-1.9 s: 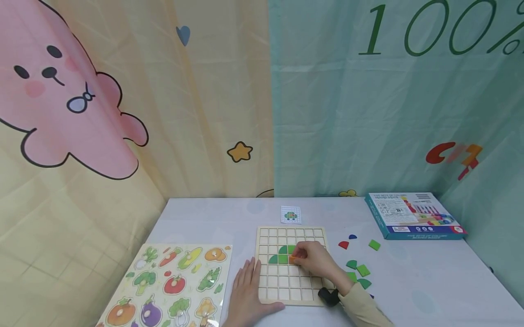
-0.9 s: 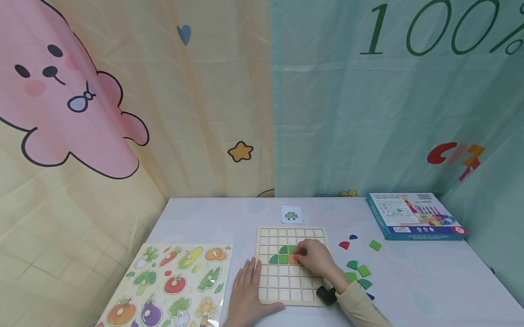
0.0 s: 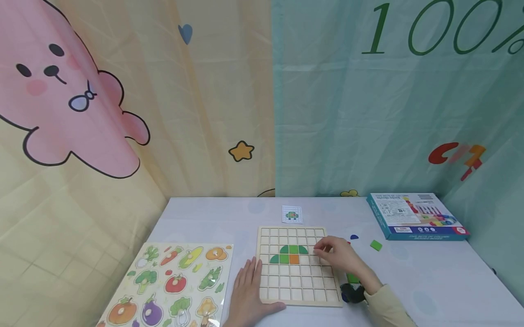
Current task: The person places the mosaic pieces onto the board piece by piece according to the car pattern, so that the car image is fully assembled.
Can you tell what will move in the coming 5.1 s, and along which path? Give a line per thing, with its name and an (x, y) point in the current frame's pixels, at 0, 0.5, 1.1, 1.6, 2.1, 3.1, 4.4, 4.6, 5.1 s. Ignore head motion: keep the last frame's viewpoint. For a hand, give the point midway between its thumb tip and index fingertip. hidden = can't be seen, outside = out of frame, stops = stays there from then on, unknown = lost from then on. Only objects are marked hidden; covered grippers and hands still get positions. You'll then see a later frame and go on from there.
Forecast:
red quarter-circle tile: (345, 245) (345, 245) (345, 243) (345, 245) (345, 246) (348, 246) (306, 257) stops
right hand: (313, 253) (341, 240) (344, 247) (345, 249) (346, 251) (345, 250) (303, 260) stops

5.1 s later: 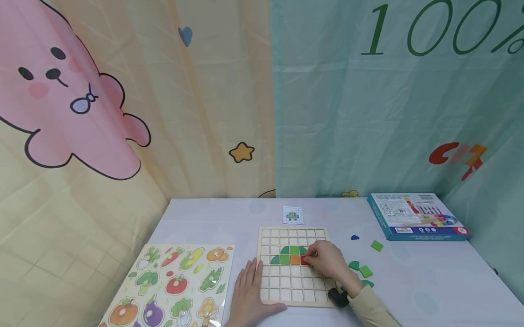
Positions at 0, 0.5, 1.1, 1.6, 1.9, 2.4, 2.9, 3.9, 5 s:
dark green quarter-circle tile: (355, 265) (355, 265) (355, 265) (355, 265) (355, 265) (354, 264) (354, 264) (330, 256) (315, 260)
right hand: (303, 262) (304, 263) (306, 265) (335, 259) (350, 261) (353, 267) (353, 267) (329, 257) (314, 261)

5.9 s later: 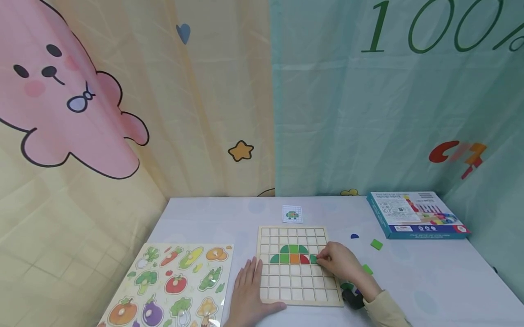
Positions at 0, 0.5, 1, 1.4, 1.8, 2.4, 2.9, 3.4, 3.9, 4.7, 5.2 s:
dark green quarter-circle tile: (367, 283) (367, 283) (367, 283) (365, 282) (366, 279) (364, 280) (340, 271) (296, 267) (276, 268) stops
right hand: (316, 264) (333, 255) (360, 273) (365, 287) (365, 283) (365, 284) (337, 271) (292, 266) (273, 268) stops

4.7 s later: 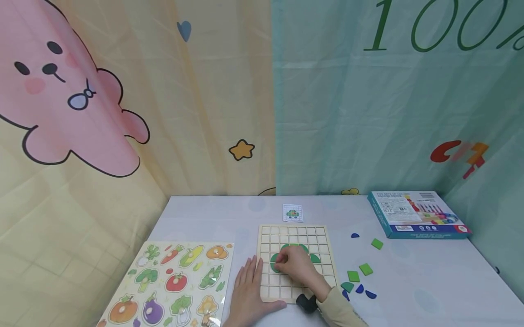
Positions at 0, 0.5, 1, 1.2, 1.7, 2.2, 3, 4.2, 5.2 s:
light green square tile: (354, 276) (354, 276) (354, 276) (354, 276) (354, 276) (354, 274) (355, 272) (309, 264) (284, 268)
right hand: (274, 268) (275, 270) (291, 262) (310, 257) (350, 264) (350, 278) (351, 275) (306, 266) (285, 268)

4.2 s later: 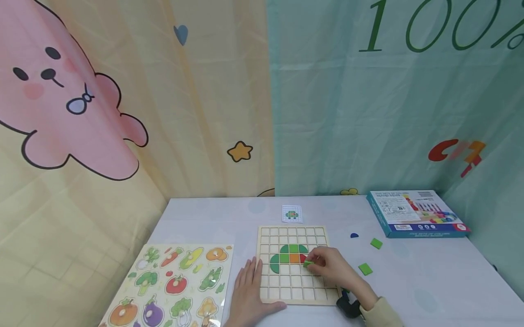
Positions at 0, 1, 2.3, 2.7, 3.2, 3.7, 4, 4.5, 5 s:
light green square tile: (308, 264) (284, 268) stops
light green square tile: (365, 269) (365, 269) (365, 269) (366, 269) (366, 268) (370, 273) (369, 274) (360, 270) (317, 264)
right hand: (306, 267) (284, 268) (310, 265) (345, 261) (361, 272) (365, 276) (365, 277) (355, 273) (314, 268)

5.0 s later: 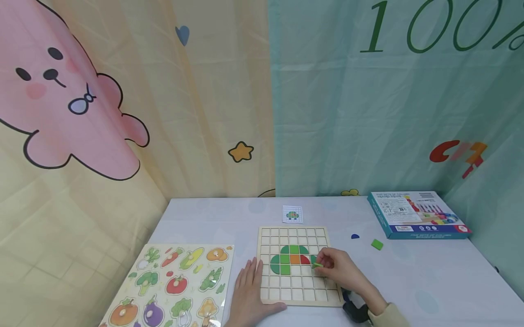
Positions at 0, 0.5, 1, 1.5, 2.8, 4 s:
light green square tile: (318, 265) (296, 268) stops
right hand: (315, 269) (295, 270) (295, 270) (295, 271) (362, 248) (377, 250)

